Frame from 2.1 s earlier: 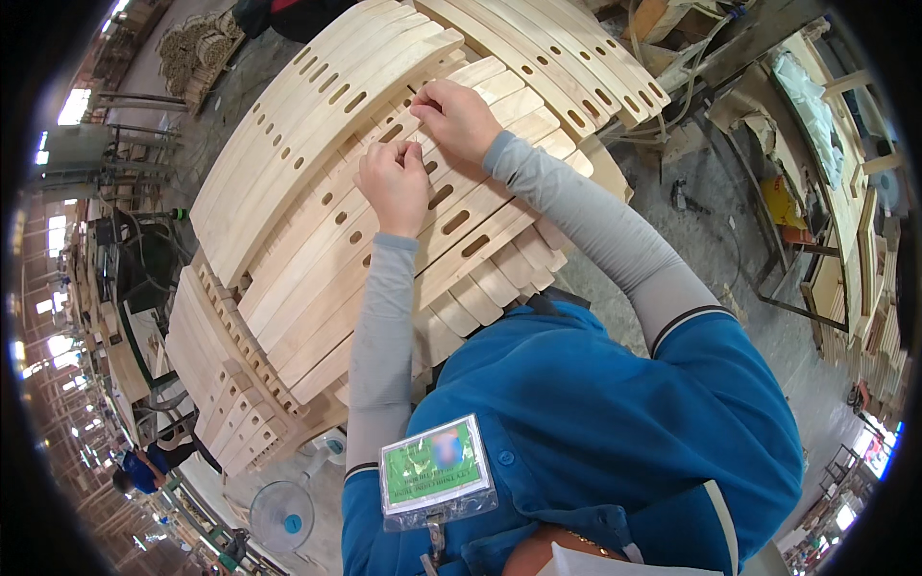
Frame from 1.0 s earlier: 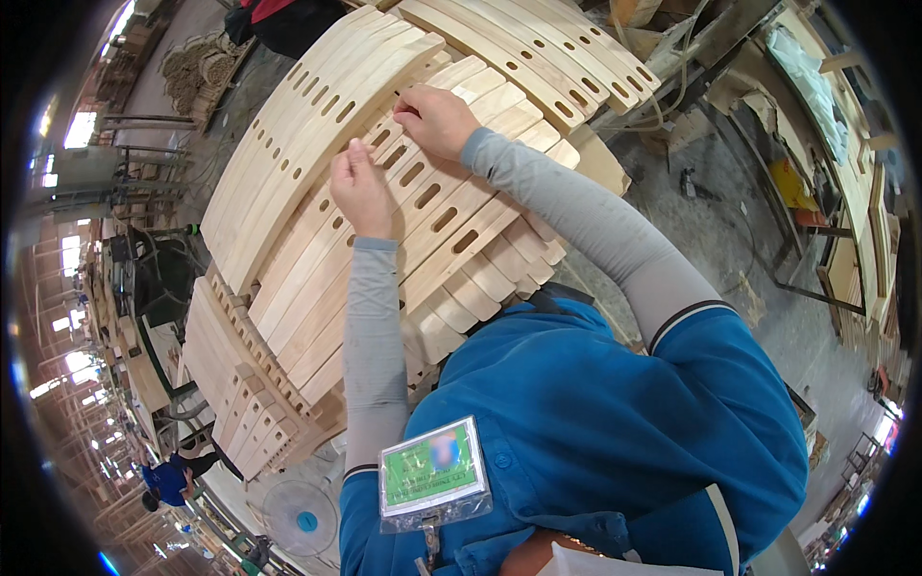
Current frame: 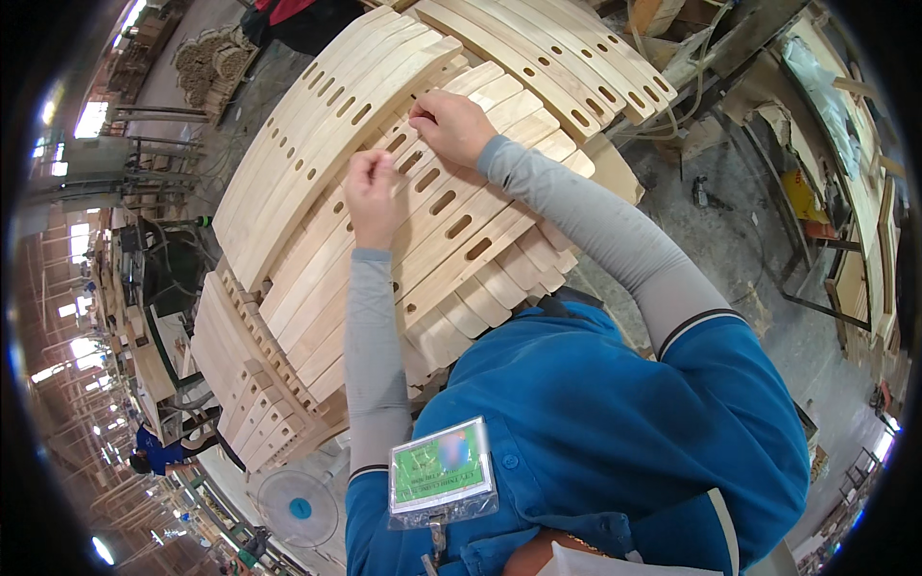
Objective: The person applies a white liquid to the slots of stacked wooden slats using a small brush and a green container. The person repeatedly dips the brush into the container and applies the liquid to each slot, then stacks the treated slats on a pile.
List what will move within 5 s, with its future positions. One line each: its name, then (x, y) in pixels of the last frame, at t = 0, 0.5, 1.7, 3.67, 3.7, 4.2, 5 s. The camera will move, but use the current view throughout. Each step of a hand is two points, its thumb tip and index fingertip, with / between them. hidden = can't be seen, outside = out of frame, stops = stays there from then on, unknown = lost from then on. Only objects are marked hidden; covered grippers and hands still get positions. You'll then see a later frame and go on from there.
small thin dark tool: (413, 98) (413, 101) (418, 98) (419, 112) (414, 115) (387, 139) (354, 171)
left hand: (389, 157)/(390, 160) (341, 291)/(348, 290) (355, 221)/(351, 219) (364, 216)/(353, 211) (367, 213)/(353, 205) (359, 189)/(349, 195) (350, 178)/(357, 195)
right hand: (412, 119)/(417, 116) (415, 124)/(419, 123) (416, 121)/(420, 117) (420, 126)/(421, 123) (422, 125)/(422, 122) (375, 166)/(391, 152) (358, 166)/(381, 162)

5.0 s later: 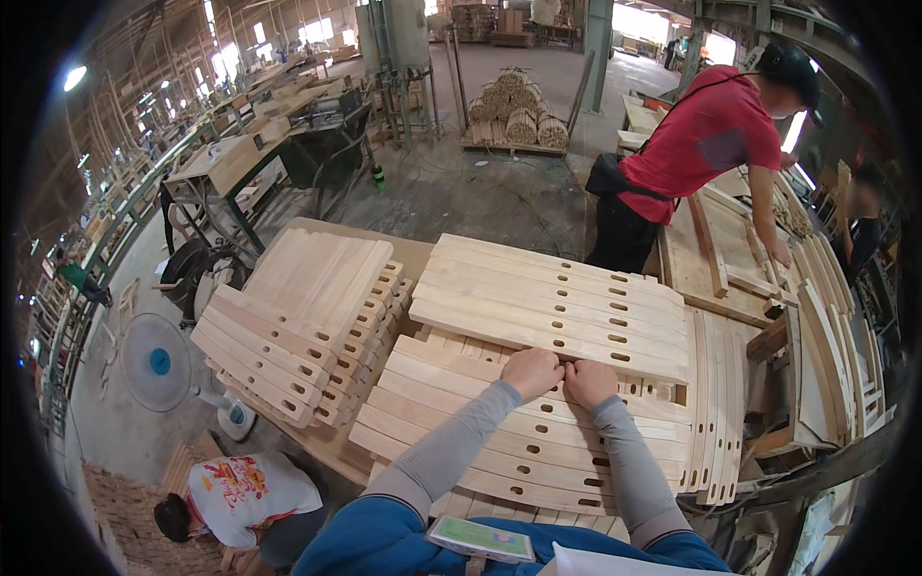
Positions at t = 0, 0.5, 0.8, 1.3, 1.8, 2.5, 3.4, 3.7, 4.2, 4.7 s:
left hand: (563, 368)/(547, 378) (563, 367)/(549, 375) (562, 367)/(550, 374) (562, 367)/(549, 373) (561, 367)/(548, 373) (563, 368)/(549, 375) (561, 368)/(557, 368) (560, 367)/(555, 366) (560, 369)/(558, 371) (566, 368)/(567, 369)

